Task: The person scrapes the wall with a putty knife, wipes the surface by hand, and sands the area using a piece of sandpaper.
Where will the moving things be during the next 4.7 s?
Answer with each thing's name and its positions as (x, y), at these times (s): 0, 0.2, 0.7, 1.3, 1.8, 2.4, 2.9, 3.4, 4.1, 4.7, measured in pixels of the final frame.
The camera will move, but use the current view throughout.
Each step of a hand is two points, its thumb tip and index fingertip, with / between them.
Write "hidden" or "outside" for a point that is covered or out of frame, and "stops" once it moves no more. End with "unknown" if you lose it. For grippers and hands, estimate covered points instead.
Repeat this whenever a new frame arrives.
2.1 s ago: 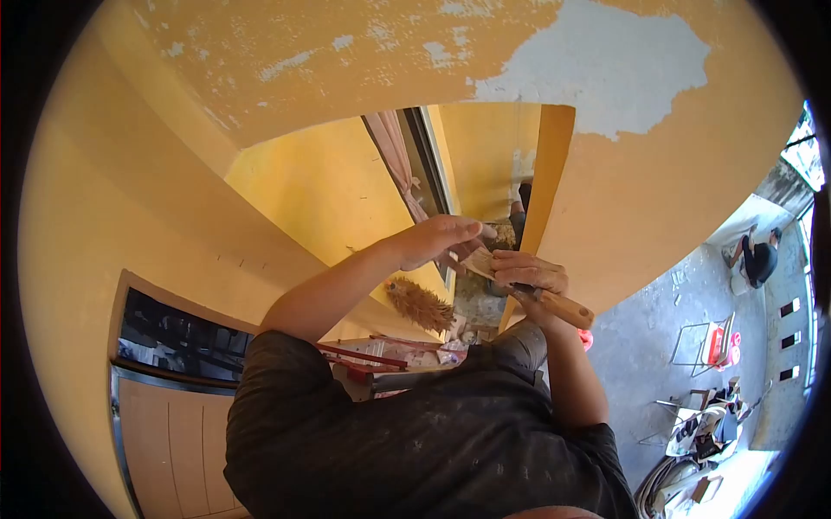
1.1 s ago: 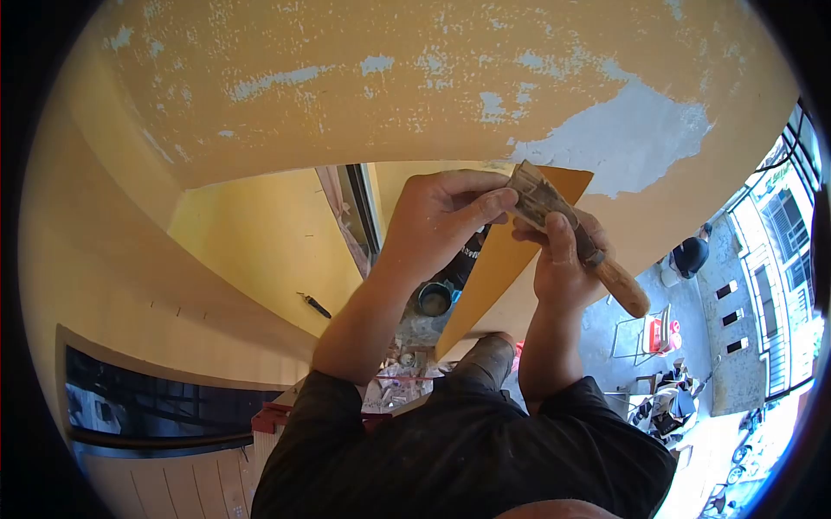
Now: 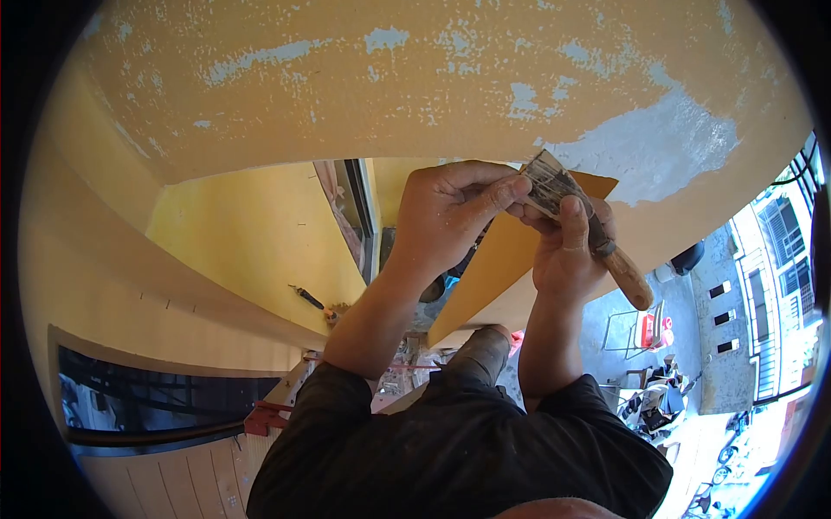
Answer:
putty knife with wooden handle: (590, 227) (590, 226) (574, 213) (581, 236) (583, 230) (586, 230) (585, 229) (580, 220) (589, 229) (524, 251)
left hand: (519, 185)/(522, 179) (518, 185)/(520, 178) (489, 176)/(494, 164) (511, 191)/(516, 187) (513, 191)/(518, 186) (511, 189)/(516, 185) (514, 187)/(518, 179) (499, 184)/(499, 174) (516, 188)/(519, 181) (437, 230)/(436, 217)
right hand: (571, 205)/(561, 195) (572, 202)/(559, 191) (541, 190)/(533, 186) (561, 219)/(556, 213) (561, 204)/(548, 196) (566, 200)/(548, 190) (563, 200)/(548, 190) (549, 188)/(539, 187) (565, 207)/(556, 197) (505, 244)/(497, 232)

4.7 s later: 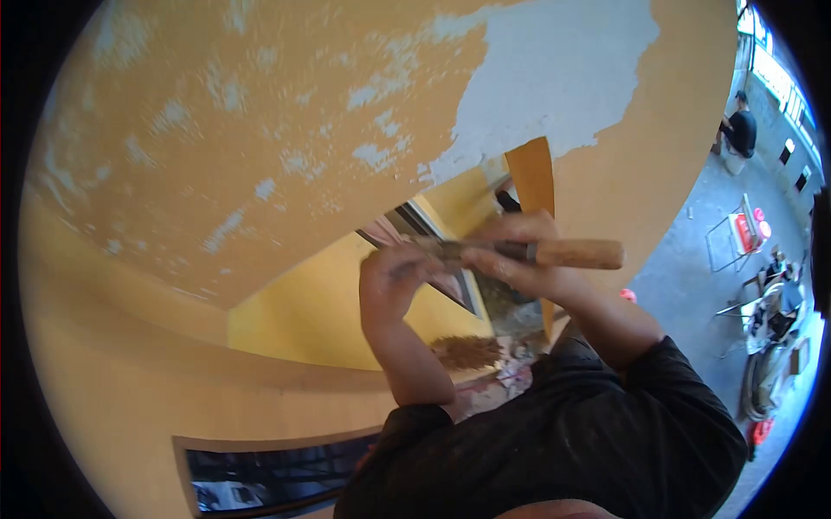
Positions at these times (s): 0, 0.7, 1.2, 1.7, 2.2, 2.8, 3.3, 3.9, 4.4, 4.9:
putty knife with wooden handle: (509, 252) (576, 322) (594, 324) (590, 331) (572, 329) (560, 319) (543, 328) (578, 291) (529, 232) (524, 232)
left hand: (429, 267)/(426, 256) (514, 226)/(461, 168) (528, 222)/(460, 173) (548, 232)/(504, 169) (608, 261)/(602, 199) (508, 297)/(454, 268) (528, 247)/(478, 189) (477, 328)/(458, 267) (428, 222)/(446, 212) (434, 207)/(444, 203)
right hand: (470, 261)/(467, 250) (549, 332)/(547, 325) (571, 335)/(567, 327) (565, 347)/(562, 339) (547, 344)/(545, 336) (537, 330)/(536, 326) (521, 341)/(522, 338) (547, 291)/(534, 269) (494, 217)/(487, 193) (496, 216)/(488, 185)

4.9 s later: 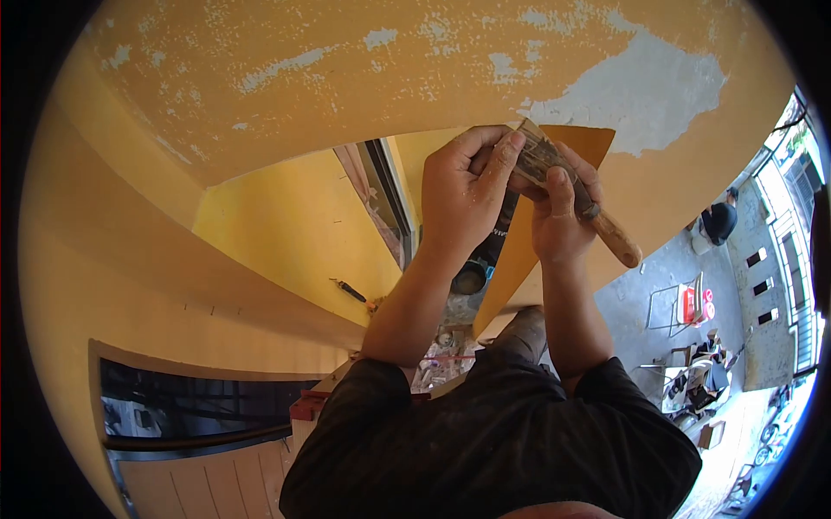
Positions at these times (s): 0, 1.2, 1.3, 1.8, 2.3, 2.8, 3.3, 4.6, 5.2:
putty knife with wooden handle: (578, 192) (556, 206) (567, 202) (570, 240) (561, 178) (567, 170) (570, 169) (560, 168) (558, 167)
left hand: (517, 136)/(516, 139) (489, 143)/(487, 146) (497, 145)/(494, 148) (545, 189)/(541, 179) (512, 143)/(514, 145) (516, 139)/(528, 141) (521, 143)/(534, 143) (520, 143)/(532, 138) (519, 140)/(530, 131)
right hand: (554, 170)/(552, 144) (568, 258)/(587, 174) (625, 267)/(611, 176) (570, 259)/(541, 215) (551, 201)/(540, 160) (566, 194)/(542, 154) (564, 196)/(550, 154) (561, 186)/(547, 137) (562, 183)/(545, 134)

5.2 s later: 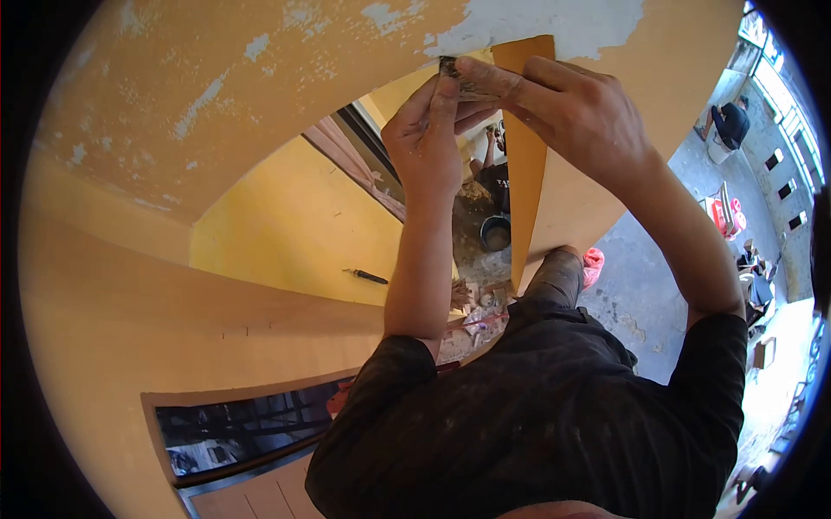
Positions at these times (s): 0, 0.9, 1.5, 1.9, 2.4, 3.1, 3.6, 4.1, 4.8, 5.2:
putty knife with wooden handle: (501, 93) (502, 98) (499, 94) (508, 90) (508, 82) (512, 85) (510, 88) (507, 89) (525, 95) (502, 81)
left hand: (446, 80)/(462, 67) (440, 81)/(457, 70) (444, 82)/(459, 74) (455, 86)/(469, 74) (453, 81)/(468, 68) (451, 86)/(467, 72) (453, 84)/(468, 73) (448, 85)/(466, 74) (450, 98)/(464, 76) (435, 78)/(450, 66)
right hand: (516, 109)/(467, 63) (514, 112)/(469, 67) (515, 110)/(473, 63) (512, 101)/(466, 67) (517, 94)/(475, 65) (513, 97)/(466, 60) (509, 102)/(466, 62) (507, 104)/(460, 61) (528, 96)/(533, 108) (501, 85)/(522, 82)

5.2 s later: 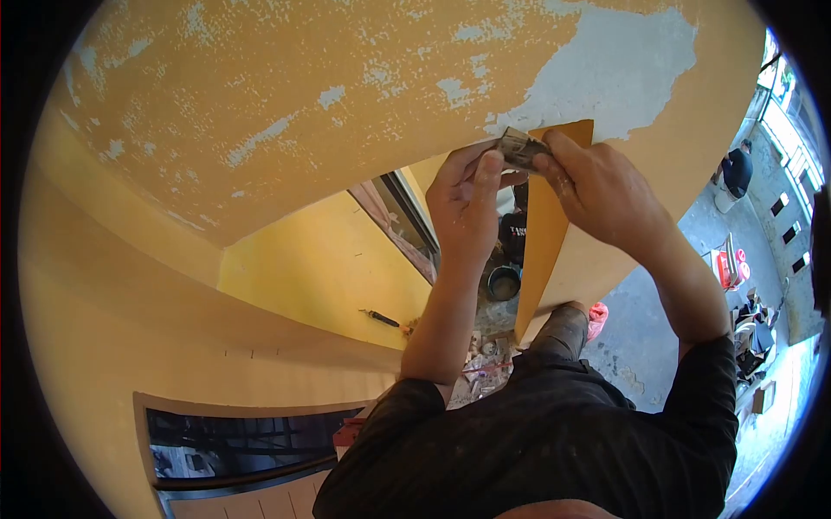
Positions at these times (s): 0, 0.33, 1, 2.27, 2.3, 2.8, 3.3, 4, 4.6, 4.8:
putty knife with wooden handle: (543, 160) (538, 159) (539, 158) (546, 155) (544, 155) (519, 216) (534, 211) (537, 181) stops
left hand: (486, 152)/(498, 139) (497, 150)/(505, 143) (499, 150)/(505, 148) (490, 155)/(504, 145) (488, 157)/(502, 147) (469, 183)/(467, 175) (479, 171)/(481, 165) (486, 157)/(493, 148) (490, 157)/(492, 149) (494, 156)/(493, 148)
right hand: (542, 163)/(558, 160) (539, 159)/(556, 160) (544, 155)/(556, 159) (550, 176)/(508, 142) (549, 177)/(506, 143) (541, 186)/(505, 135) (550, 216)/(533, 153) (539, 193)/(513, 146) (536, 189)/(512, 147) (532, 190)/(512, 146)

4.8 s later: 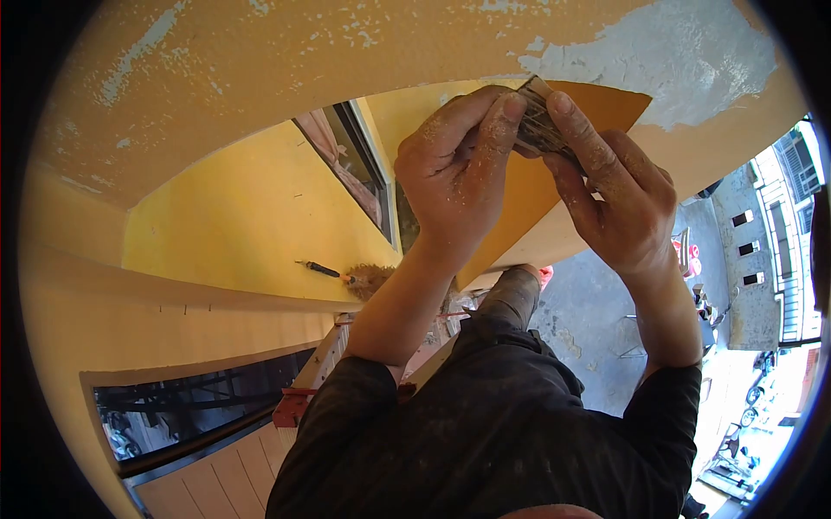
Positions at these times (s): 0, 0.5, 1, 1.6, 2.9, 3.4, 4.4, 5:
putty knife with wooden handle: (566, 149) (565, 151) (574, 154) (574, 157) (563, 154) (566, 155) (553, 171) (598, 173)
right hand: (551, 163)/(552, 99) (560, 161)/(552, 96) (562, 165)/(559, 99) (562, 169)/(559, 102) (558, 165)/(554, 96) (560, 168)/(557, 98) (558, 194)/(557, 131) (610, 175)/(604, 182)

